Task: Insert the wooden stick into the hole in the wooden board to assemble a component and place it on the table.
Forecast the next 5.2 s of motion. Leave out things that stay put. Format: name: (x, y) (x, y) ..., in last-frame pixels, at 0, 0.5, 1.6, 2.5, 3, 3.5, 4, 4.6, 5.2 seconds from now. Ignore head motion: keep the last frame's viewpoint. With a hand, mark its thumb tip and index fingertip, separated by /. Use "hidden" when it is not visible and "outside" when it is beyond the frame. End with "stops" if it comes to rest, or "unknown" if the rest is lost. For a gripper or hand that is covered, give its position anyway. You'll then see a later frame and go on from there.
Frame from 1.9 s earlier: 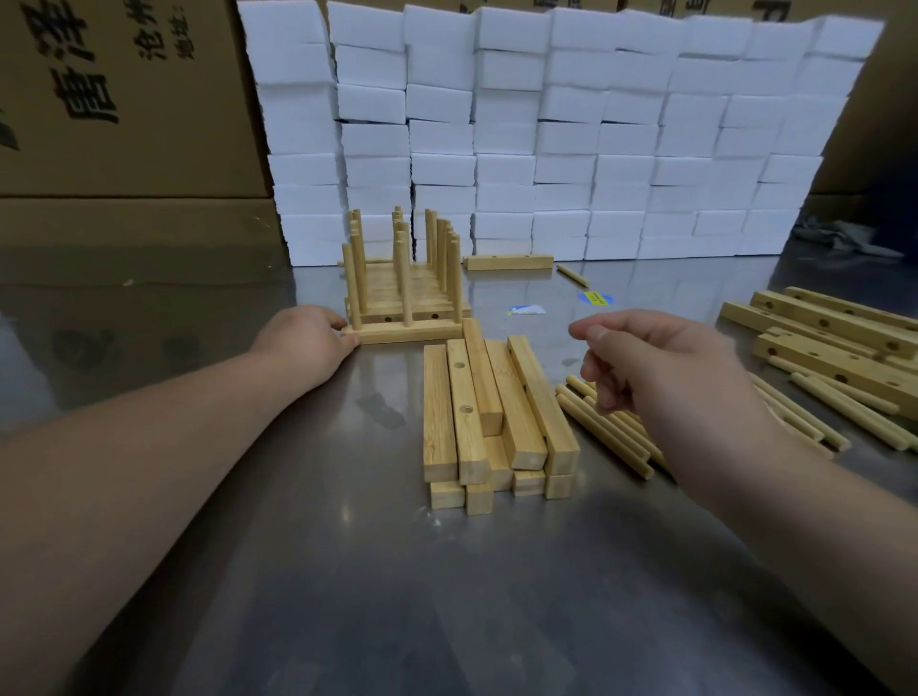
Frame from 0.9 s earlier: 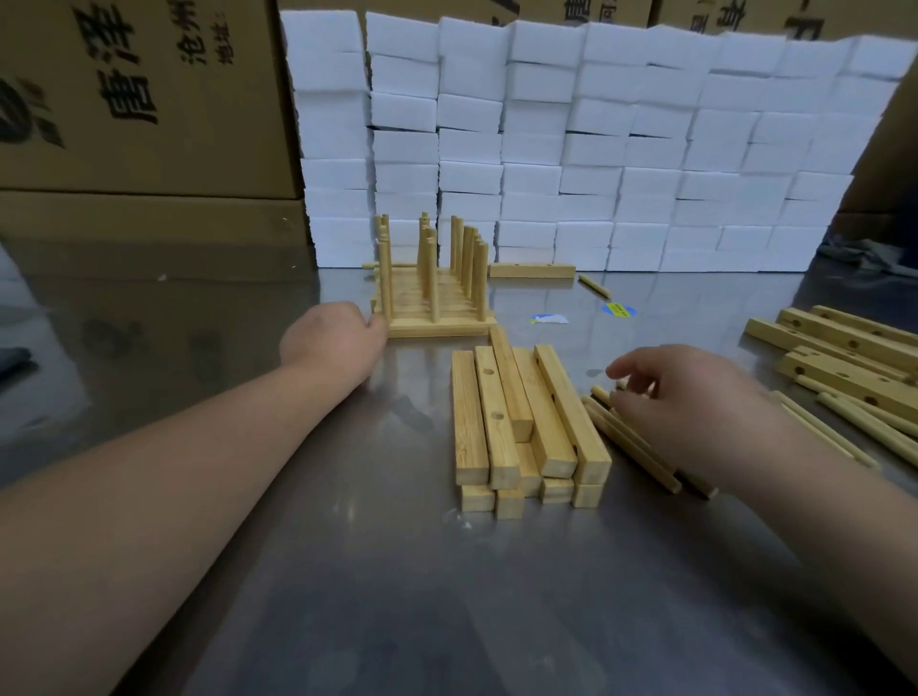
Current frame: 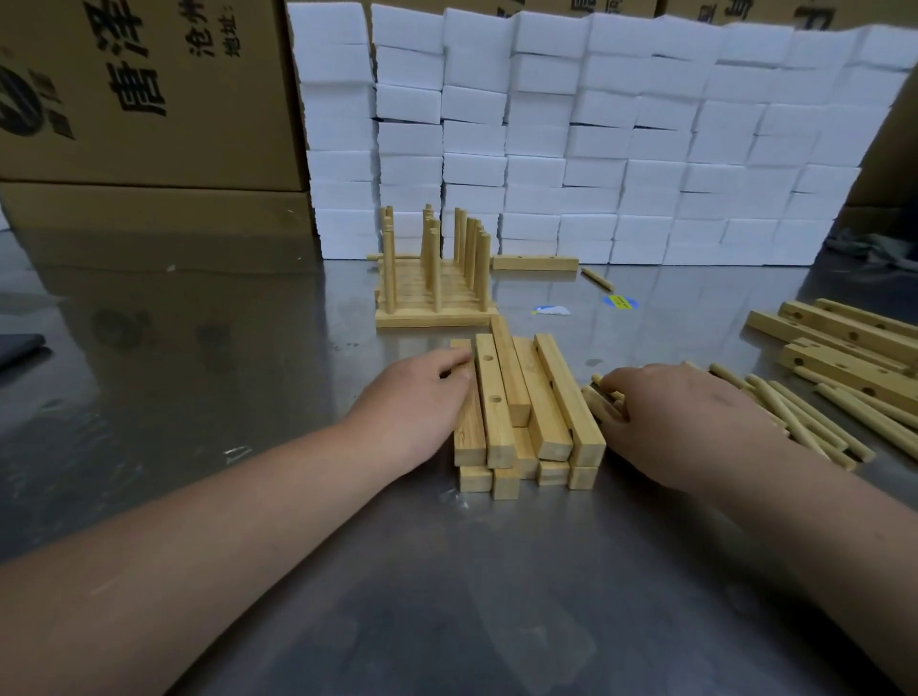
drilled wooden bar: (469, 403) (456, 392) (448, 382) (450, 390) (460, 390) (459, 389) (495, 311) (443, 310) (486, 317)
round wooden dowel: (608, 397) (602, 399) (558, 353) (578, 357) (598, 367) (579, 352) (627, 303) (525, 249) (601, 282)
round wooden dowel: hidden hidden hidden hidden hidden hidden hidden (629, 408) (544, 355)
left hand: (468, 362)/(477, 337) (468, 364)/(441, 323) (471, 334)/(511, 325) (498, 365)/(522, 323) (509, 367)/(538, 326) (504, 353)/(532, 319) (471, 331)/(483, 371) (417, 329)/(447, 323) (448, 333)/(493, 301)
right hand: (593, 391)/(597, 389) (600, 395)/(601, 391) (567, 369)/(540, 356) (587, 345)/(565, 390) (604, 352)/(599, 394) (580, 368)/(606, 414) (669, 278)/(634, 306) (629, 411)/(657, 425) (579, 357)/(577, 374)

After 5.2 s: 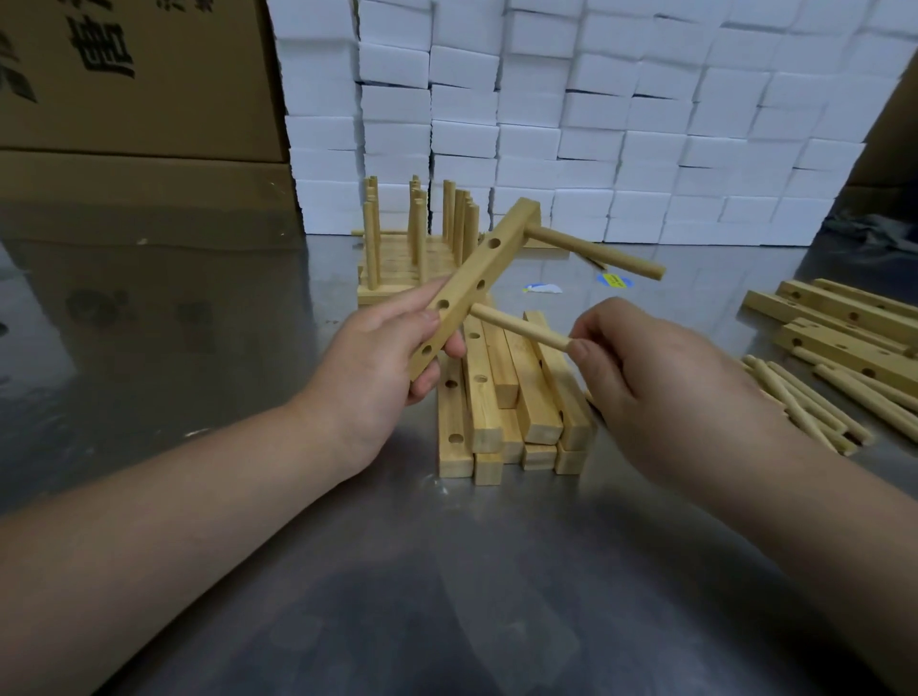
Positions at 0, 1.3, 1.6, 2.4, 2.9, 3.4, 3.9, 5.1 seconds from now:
drilled wooden bar: (468, 287) (513, 287) (509, 283) (410, 261) (468, 264) (492, 262) (494, 232) (490, 241)
round wooden dowel: (594, 251) (664, 270) (658, 261) (496, 197) (576, 206) (611, 222) (622, 170) (622, 182)
round wooden dowel: (531, 330) (576, 323) (567, 316) (479, 244) (551, 262) (578, 287) (592, 252) (589, 263)
round wooden dowel: hidden hidden hidden (636, 340) (518, 345) (519, 356) (559, 350) (517, 363)
left hand: (429, 307)/(477, 271) (481, 301)/(518, 262) (470, 289)/(511, 250) (376, 282)/(414, 265) (421, 280)/(461, 267) (449, 286)/(493, 263) (475, 277)/(522, 267) (457, 294)/(498, 253)
right hand: (568, 332)/(566, 351) (574, 308)/(540, 354) (573, 311)/(540, 343) (633, 353)/(657, 386) (533, 331)/(516, 366) (544, 347)/(537, 413) (524, 331)/(521, 351) (508, 380)/(484, 337)

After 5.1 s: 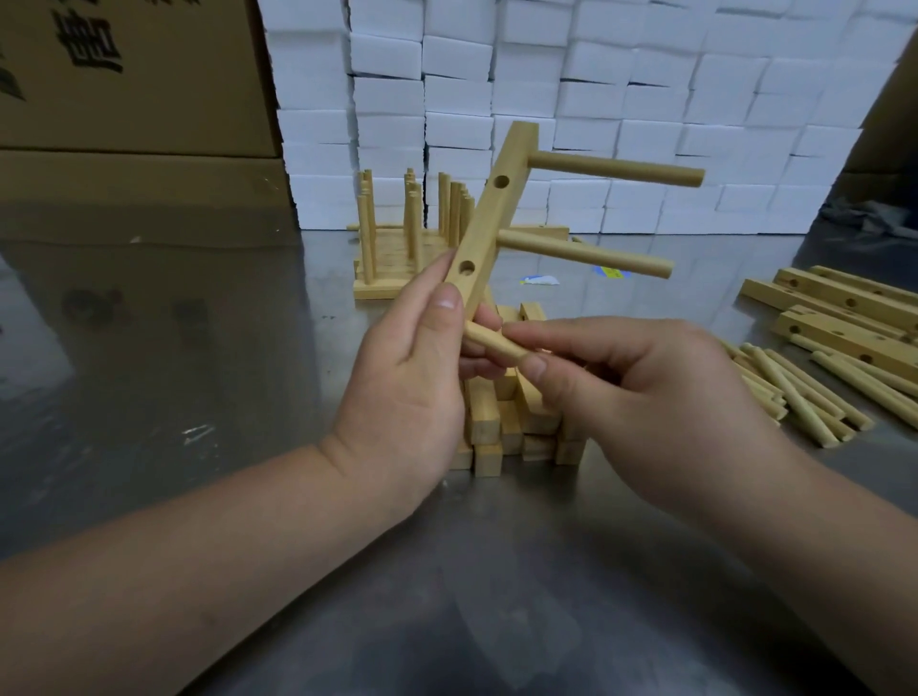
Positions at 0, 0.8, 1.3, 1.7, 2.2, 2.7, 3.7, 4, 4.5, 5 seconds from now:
drilled wooden bar: (485, 231) (525, 229) (444, 244) (513, 297) (508, 276) (400, 295) (422, 295) stops
drilled wooden bar: (482, 402) (482, 402) (482, 402) (482, 402) (482, 402) (482, 402) (482, 402) (482, 402) (482, 402) (472, 363)
round wooden dowel: (617, 169) (684, 173) (541, 118) (666, 202) (628, 183) (462, 239) (485, 236) stops
round wooden dowel: (585, 253) (633, 268) (469, 155) (522, 211) (517, 181) (402, 236) (428, 237) stops
round wooden dowel: (514, 353) (510, 347) (377, 199) (387, 209) (414, 175) (335, 232) (369, 240) stops
left hand: (453, 286)/(494, 243) (488, 288)/(531, 267) (368, 257)/(405, 263) (396, 233)/(450, 294) (402, 264)/(410, 239) (325, 278)/(329, 278) (361, 287)/(340, 310) (360, 275)/(346, 316) (504, 315)/(494, 270) (493, 339)/(480, 287)
right hand: (505, 370)/(480, 327) (525, 358)/(501, 348) (648, 245)/(614, 235) (586, 285)/(585, 289) (611, 270)/(602, 262) (638, 293)/(624, 292) (605, 316)/(601, 316) (606, 324)/(601, 314) (633, 354)/(609, 320) (638, 359)/(628, 349)

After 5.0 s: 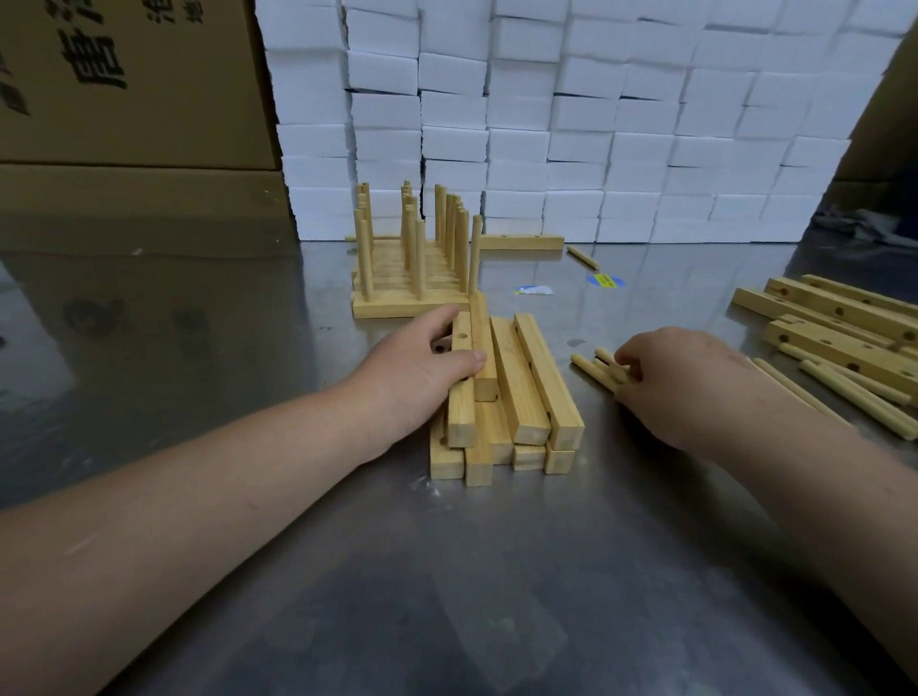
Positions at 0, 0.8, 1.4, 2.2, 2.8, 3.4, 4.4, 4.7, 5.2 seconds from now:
drilled wooden bar: (462, 376) (450, 366) (445, 369) (457, 374) (454, 377) (491, 279) (481, 281) (483, 278) (484, 272)
round wooden dowel: (617, 367) (585, 320) (569, 305) (569, 319) (573, 324) (624, 263) (592, 233) (598, 236) (601, 232)
left hand: (486, 350)/(474, 299) (464, 329)/(461, 268) (507, 316)/(523, 281) (512, 311)/(538, 267) (520, 310)/(548, 273) (488, 271)/(499, 317) (465, 274)/(491, 238) (467, 275)/(497, 236) (468, 273)/(491, 230)
right hand: (629, 369)/(619, 359) (574, 331)/(555, 269) (581, 312)/(553, 296) (569, 312)/(565, 365) (563, 338)/(587, 383) (678, 238)/(636, 271) (578, 321)/(572, 341) (585, 311)/(568, 331) (586, 303)/(557, 339)

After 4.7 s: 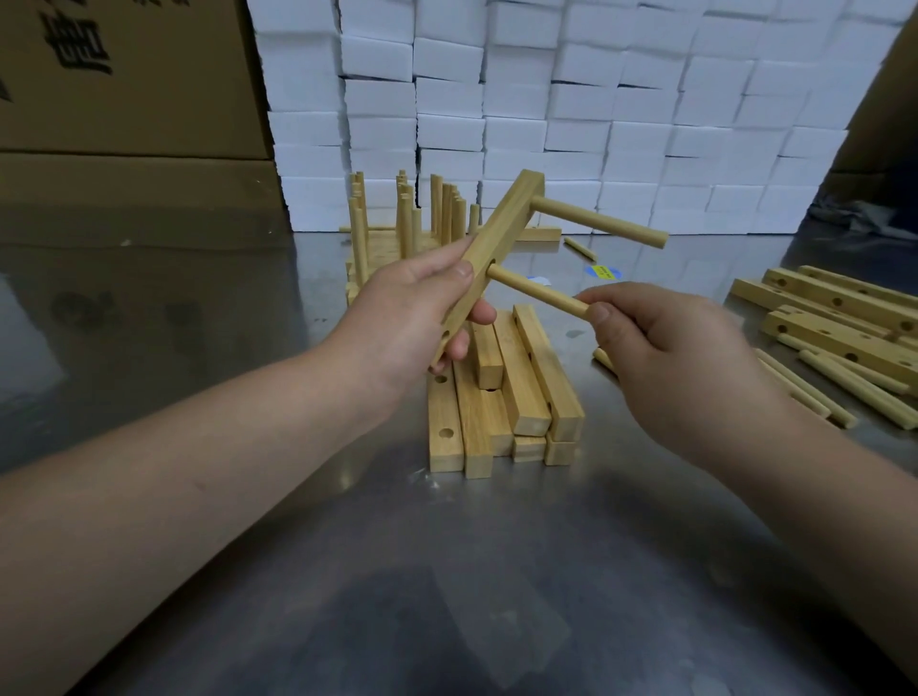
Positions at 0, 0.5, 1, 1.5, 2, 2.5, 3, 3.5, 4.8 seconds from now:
drilled wooden bar: (482, 265) (484, 259) (498, 261) (489, 245) (480, 232) (526, 268) (530, 276) (532, 278) (435, 271)
round wooden dowel: (600, 222) (602, 219) (627, 232) (606, 190) (594, 159) (663, 235) (670, 264) (669, 254) (468, 157)
round wooden dowel: (549, 296) (551, 293) (560, 298) (574, 266) (648, 270) (574, 304) (568, 306) (570, 304) (483, 203)
left hand: (466, 263)/(495, 223) (466, 261)/(490, 217) (477, 266)/(501, 215) (469, 250)/(493, 210) (463, 238)/(487, 208) (515, 271)/(556, 222) (515, 276)/(552, 226) (514, 271)/(554, 247) (431, 272)/(463, 272)
right hand: (586, 300)/(569, 320) (587, 291)/(558, 328) (583, 297)/(548, 326) (587, 287)/(586, 261) (674, 219)/(658, 236) (570, 305)/(538, 285) (567, 297)/(542, 346) (577, 290)/(567, 270) (615, 309)/(605, 326)

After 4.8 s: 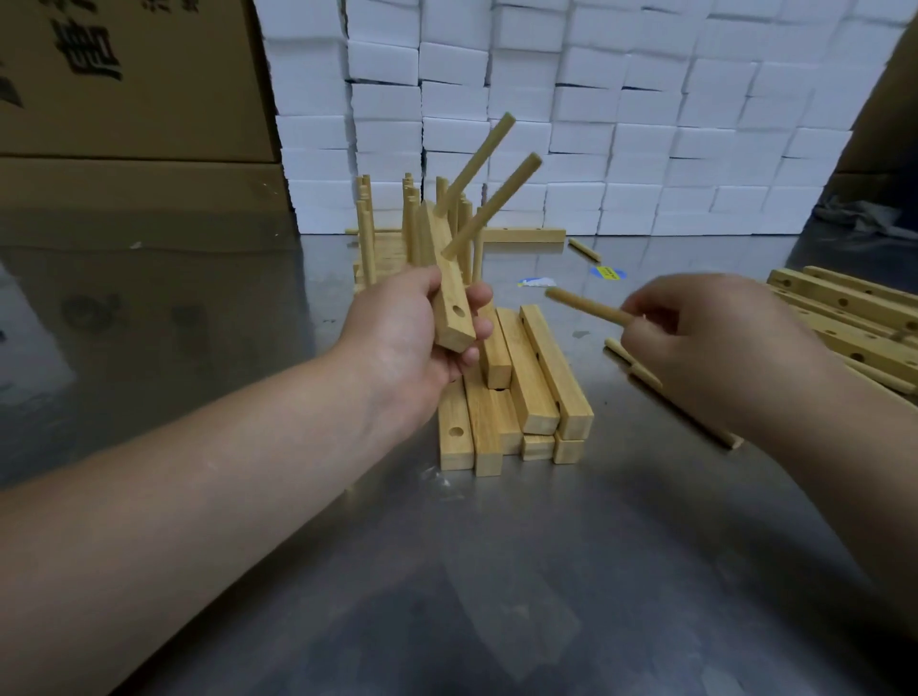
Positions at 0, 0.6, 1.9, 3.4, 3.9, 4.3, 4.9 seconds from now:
drilled wooden bar: (445, 273) (464, 247) (486, 240) (545, 301) (547, 307) (558, 289) (419, 283)
round wooden dowel: (478, 161) (547, 167) (591, 173) (672, 194) (649, 199) (682, 199) (483, 222)
round wooden dowel: (492, 205) (545, 237) (573, 249) (567, 201) (540, 217) (575, 198) (423, 222)
round wooden dowel: (602, 311) (534, 332) (547, 336) (454, 195) (447, 223) (478, 187) (355, 216)
left hand: (441, 273)/(472, 273) (450, 254)/(477, 247) (466, 252)/(496, 251) (475, 268)/(522, 314) (428, 202)/(440, 196) (486, 282)/(476, 239) (368, 280)/(348, 260)
right hand: (623, 309)/(612, 326) (581, 322)/(558, 363) (556, 344)/(560, 364) (616, 283)/(592, 287) (606, 281)/(608, 290) (618, 274)/(620, 284) (620, 282)/(620, 281)

